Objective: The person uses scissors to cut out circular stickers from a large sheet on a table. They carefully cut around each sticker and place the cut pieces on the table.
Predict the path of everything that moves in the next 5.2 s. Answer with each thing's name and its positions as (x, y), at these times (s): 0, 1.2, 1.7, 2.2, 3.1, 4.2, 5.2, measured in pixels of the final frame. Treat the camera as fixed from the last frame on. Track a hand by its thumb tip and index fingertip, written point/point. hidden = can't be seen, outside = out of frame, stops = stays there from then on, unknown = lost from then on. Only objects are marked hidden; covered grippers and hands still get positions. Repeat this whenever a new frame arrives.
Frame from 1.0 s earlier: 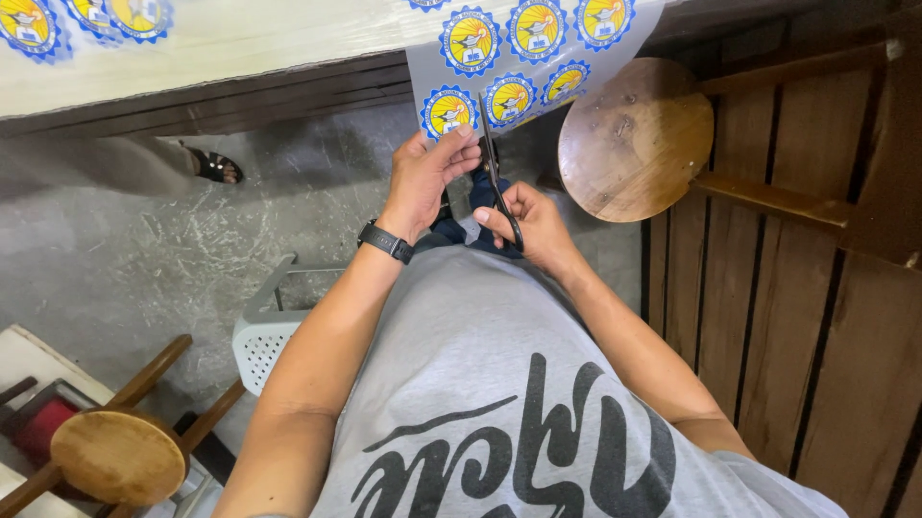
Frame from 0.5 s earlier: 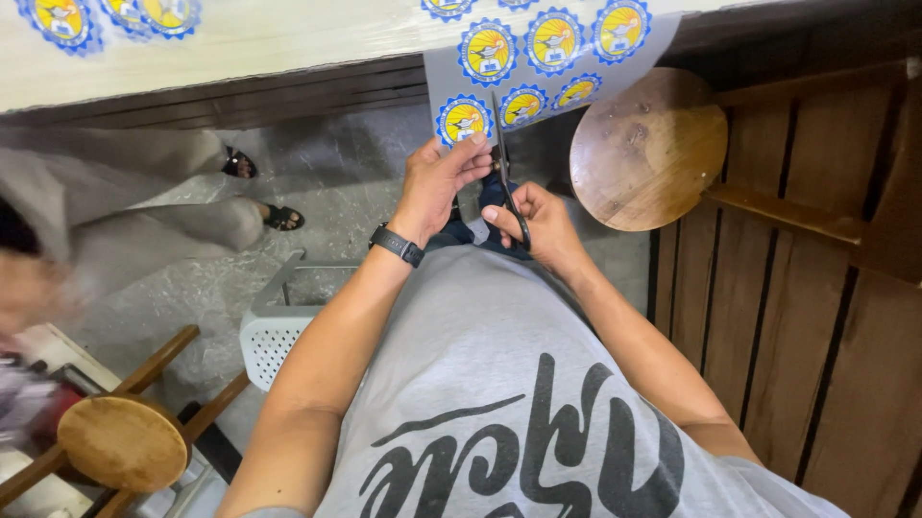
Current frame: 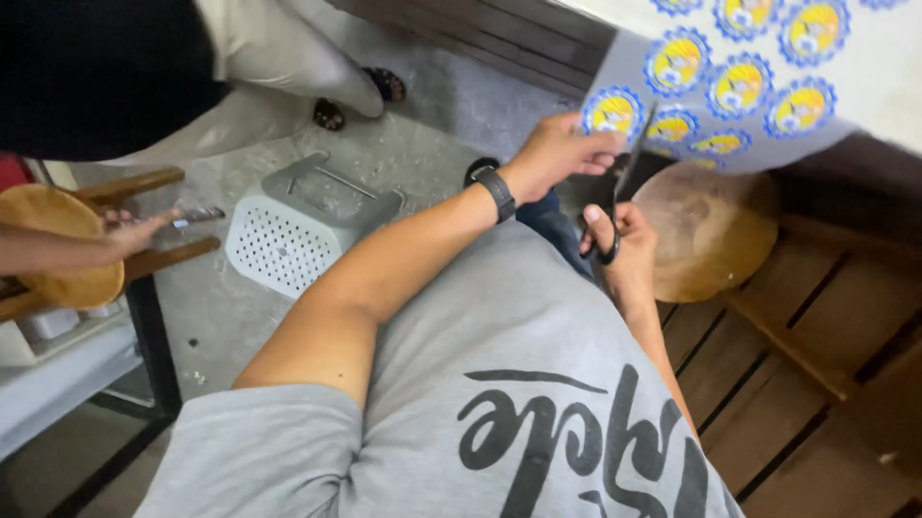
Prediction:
black scissors: (619, 194) (597, 197) (598, 190) (627, 181) (654, 126) (789, 20) (686, 241)
large sheet of round stickers: (728, 75) (765, 17) (766, 19) (733, 31) (746, 11) (740, 27) (715, 56)
single round blue and yellow sticker: (612, 115) (598, 137) (599, 132) (575, 136) (579, 128) outside outside
left hand: (619, 141)/(609, 136) (597, 114)/(586, 116) (601, 112)/(591, 114) (576, 117)/(567, 118) (582, 115)/(571, 116) (553, 107)/(536, 83) (632, 180)/(620, 172)
right hand: (588, 209)/(599, 220) (567, 220)/(585, 230) (567, 221)/(584, 230) (617, 213)/(630, 208) (656, 163)/(679, 150) (783, 32)/(763, 60) (651, 268)/(667, 272)

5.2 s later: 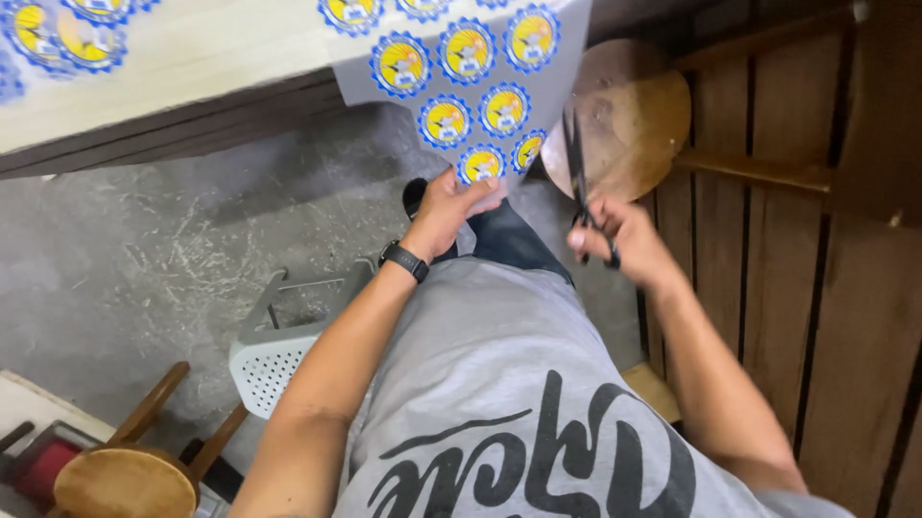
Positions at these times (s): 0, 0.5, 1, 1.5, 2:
black scissors: (581, 194) (562, 255) (540, 224) (537, 217) (542, 216)
large sheet of round stickers: (464, 60) (485, 70) (508, 60) (496, 31) (493, 28)
left hand: (499, 176)/(489, 171) (507, 178)/(492, 170) (521, 172)/(502, 164) (521, 160)/(502, 155) (523, 164)/(506, 160)
right hand: (566, 238)/(585, 229) (558, 288)/(568, 274) (532, 259)/(543, 252) (528, 255)/(543, 248) (531, 255)/(544, 244)

